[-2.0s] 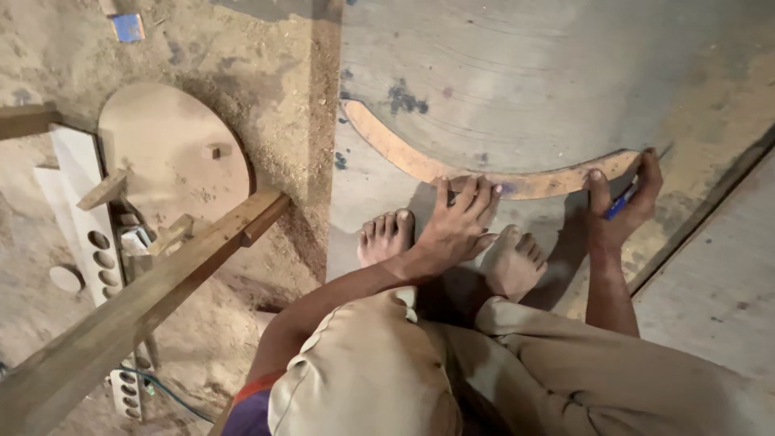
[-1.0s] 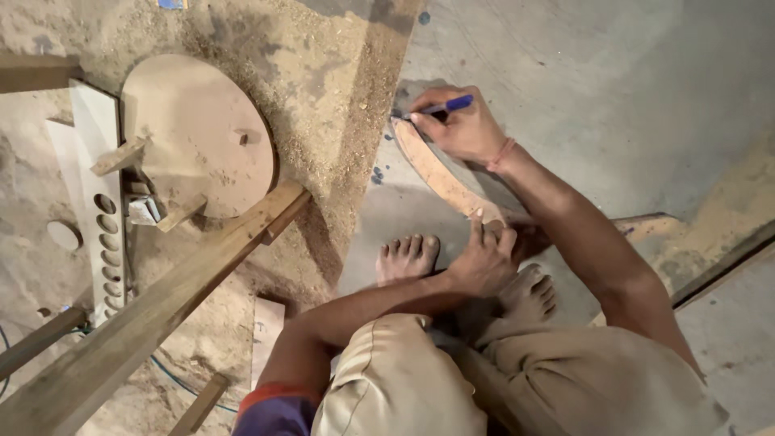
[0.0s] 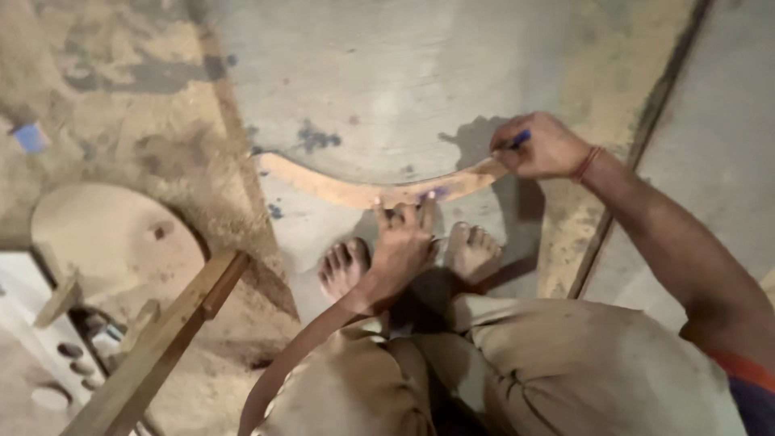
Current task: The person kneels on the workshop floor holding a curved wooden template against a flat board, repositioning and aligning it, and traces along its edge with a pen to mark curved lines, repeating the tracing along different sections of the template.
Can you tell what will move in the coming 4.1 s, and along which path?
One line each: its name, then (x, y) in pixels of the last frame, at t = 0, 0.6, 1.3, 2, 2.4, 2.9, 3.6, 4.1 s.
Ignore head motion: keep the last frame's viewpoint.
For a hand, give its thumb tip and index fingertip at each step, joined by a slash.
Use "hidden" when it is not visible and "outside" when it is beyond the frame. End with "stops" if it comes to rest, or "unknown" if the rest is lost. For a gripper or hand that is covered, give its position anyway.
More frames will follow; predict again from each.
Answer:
curved wooden template: (394, 197) (391, 194) (428, 181) (446, 180) (450, 181) (426, 186) (401, 187) (404, 187)
blue pen: (515, 142) (597, 81) (492, 217) (313, 218) (297, 205) (463, 236) (567, 163) (517, 202)
left hand: (437, 241)/(426, 194) (428, 239)/(419, 189) (407, 186)/(413, 181) (457, 177)/(448, 168) (466, 180)/(450, 168) (445, 189)/(423, 179) (385, 170)/(428, 181) (399, 179)/(427, 174)
right hand: (507, 153)/(499, 148) (566, 111)/(562, 103) (477, 196)/(476, 171) (305, 208)/(299, 177) (292, 172)/(287, 162) (449, 226)/(447, 209) (546, 138)/(543, 135) (504, 176)/(502, 170)

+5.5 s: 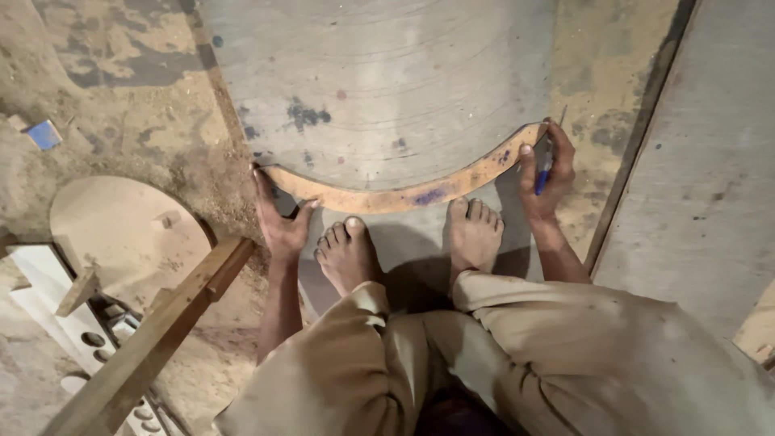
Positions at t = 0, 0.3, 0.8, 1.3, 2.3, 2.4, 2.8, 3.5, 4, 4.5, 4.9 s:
curved wooden template: (400, 200) (407, 197) (417, 193) (414, 194) (425, 191) (428, 191) (426, 195) (422, 204) (418, 201) (404, 202) (402, 202)
blue pen: (545, 170) (546, 171) (548, 167) (546, 171) (547, 169) (551, 166) (516, 174) (308, 146) (412, 183) (532, 126) (578, 94)
left hand: (317, 199)/(254, 170) (320, 200)/(253, 166) (325, 195)/(260, 164) (323, 196)/(262, 165) (435, 237)/(421, 198) (439, 237)/(423, 200) (440, 230)/(437, 205) (447, 233)/(443, 205) (435, 234)/(430, 219) (430, 240)/(418, 201) (428, 247)/(415, 202)
right hand: (528, 146)/(551, 124) (529, 145)/(552, 121) (531, 143)/(551, 119) (531, 145)/(553, 120) (524, 146)/(555, 121) (525, 146)/(557, 121) (483, 148)/(478, 128) (296, 163)/(289, 158) (395, 194)/(389, 187) (525, 143)/(517, 135) (543, 122)/(539, 114)

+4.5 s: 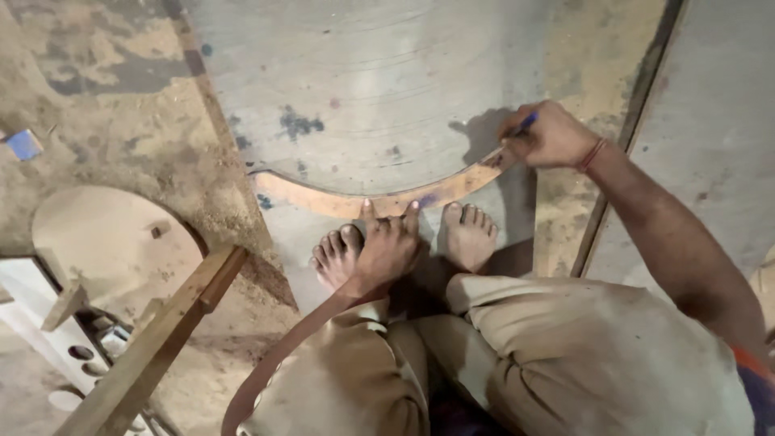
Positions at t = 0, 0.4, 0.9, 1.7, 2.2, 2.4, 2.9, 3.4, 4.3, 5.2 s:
curved wooden template: (395, 205) (395, 204) (399, 202) (412, 197) (434, 189) (435, 193) (450, 184) (430, 195) (411, 201) (402, 195)
blue pen: (521, 128) (565, 97) (592, 154) (506, 215) (303, 198) (307, 221) (364, 257) (520, 219) (436, 224) (489, 193)
left hand: (422, 242)/(409, 203) (420, 249)/(406, 204) (411, 259)/(409, 205) (424, 187)/(435, 187) (461, 180)/(456, 170) (468, 178)/(455, 165) (467, 176)/(457, 165) (439, 187)/(446, 187) (374, 167)/(419, 181) (346, 165)/(397, 178)
right hand: (514, 144)/(506, 137) (531, 124)/(528, 116) (556, 135)/(566, 145) (489, 193)/(489, 187) (317, 226)/(306, 207) (286, 211)/(291, 182) (351, 235)/(343, 211) (500, 206)/(498, 195) (432, 208)/(440, 199) (478, 175)/(478, 167)

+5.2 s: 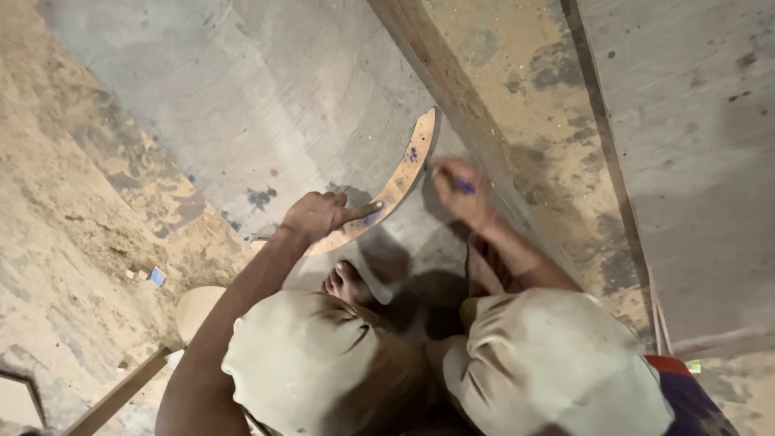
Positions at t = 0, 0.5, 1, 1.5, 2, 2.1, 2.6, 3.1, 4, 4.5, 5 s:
curved wooden template: (367, 218) (354, 223) (354, 223) (367, 215) (375, 236) (379, 246) stops
blue pen: (458, 182) (479, 223) (491, 145) (489, 104) (498, 146) (506, 162) (502, 161) (513, 158) (512, 156) (511, 161) (506, 158)
left hand: (332, 211)/(380, 204) (395, 282)/(396, 243) (445, 303)/(446, 275) (285, 226)/(255, 225) (308, 246)/(280, 242) (314, 258)/(285, 255) (314, 266)/(287, 259) (325, 260)/(290, 259) (320, 253)/(289, 250) stops
right hand: (437, 171)/(435, 164) (447, 198)/(441, 188) (459, 126)/(457, 107) (459, 96)/(471, 63) (472, 133)/(482, 104) (475, 145)/(486, 115) (473, 146)/(481, 112) (484, 142)/(494, 114) (485, 140)/(494, 115) (483, 142)/(492, 115) (477, 143)/(489, 111)

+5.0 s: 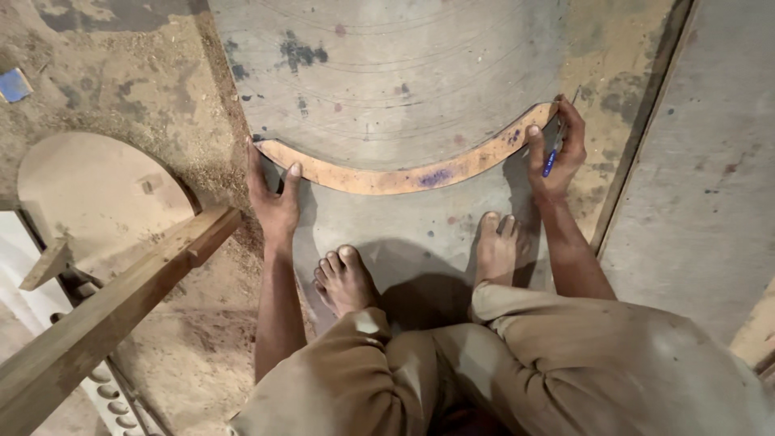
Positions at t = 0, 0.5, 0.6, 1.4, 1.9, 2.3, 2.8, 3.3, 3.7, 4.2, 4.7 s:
curved wooden template: (412, 180) (415, 178) (417, 178) (418, 176) (415, 177) (414, 176) (420, 177) (429, 181) (425, 186) stops
blue pen: (553, 154) (553, 156) (552, 155) (553, 153) (552, 154) (551, 153) (555, 151) (562, 156) (474, 146) (292, 121) (380, 160)
left hand: (299, 166)/(250, 143) (300, 165)/(253, 141) (300, 165)/(253, 141) (303, 163)/(254, 140) (300, 163)/(252, 139) (301, 163)/(251, 143) (401, 204)/(381, 165) (447, 233)/(435, 189) (442, 235)/(436, 190) (448, 233)/(446, 196) (443, 237)/(440, 194)
right hand: (537, 126)/(563, 102) (534, 126)/(562, 101) (532, 126)/(560, 101) (530, 123)/(560, 99) (531, 124)/(561, 102) (529, 124)/(560, 101) (532, 125)/(563, 99) (538, 132)/(568, 108) (430, 129)/(427, 114) (279, 138)/(279, 135) (364, 171)/(361, 164)

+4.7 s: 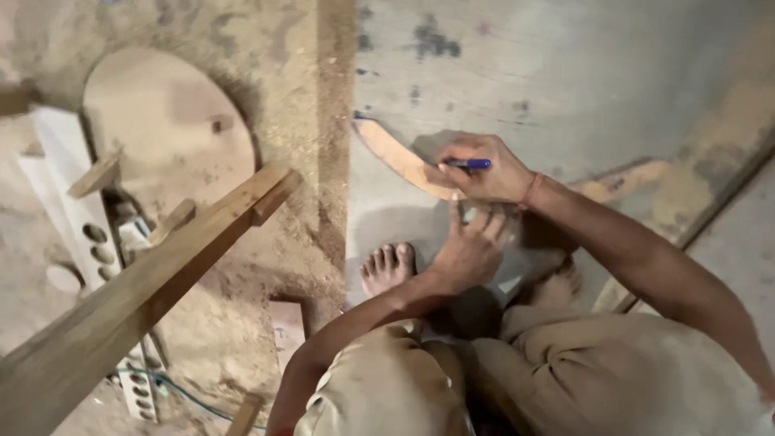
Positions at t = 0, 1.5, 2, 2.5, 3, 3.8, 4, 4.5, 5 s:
curved wooden template: (490, 200) (485, 189) (500, 183) (507, 186) (515, 188) (510, 188) (493, 188) (488, 189) (481, 176)
blue pen: (466, 162) (645, 234) (578, 239) (581, 252) (386, 195) (501, 249) (595, 246) (680, 199) (615, 218)
left hand: (499, 253)/(509, 210) (476, 227)/(501, 199) (503, 194)/(486, 172) (518, 195)/(497, 173) (539, 195)/(517, 175) (526, 196)/(504, 176) (512, 199)/(491, 183) (472, 172)/(509, 194) (474, 179)/(466, 173)
right hand: (447, 169)/(444, 161) (631, 193)/(625, 187) (564, 218)/(573, 191) (565, 224)/(572, 210) (392, 175)/(381, 156) (494, 229)/(492, 214) (572, 224)/(570, 212) (661, 168)/(658, 163) (601, 204)/(593, 206)

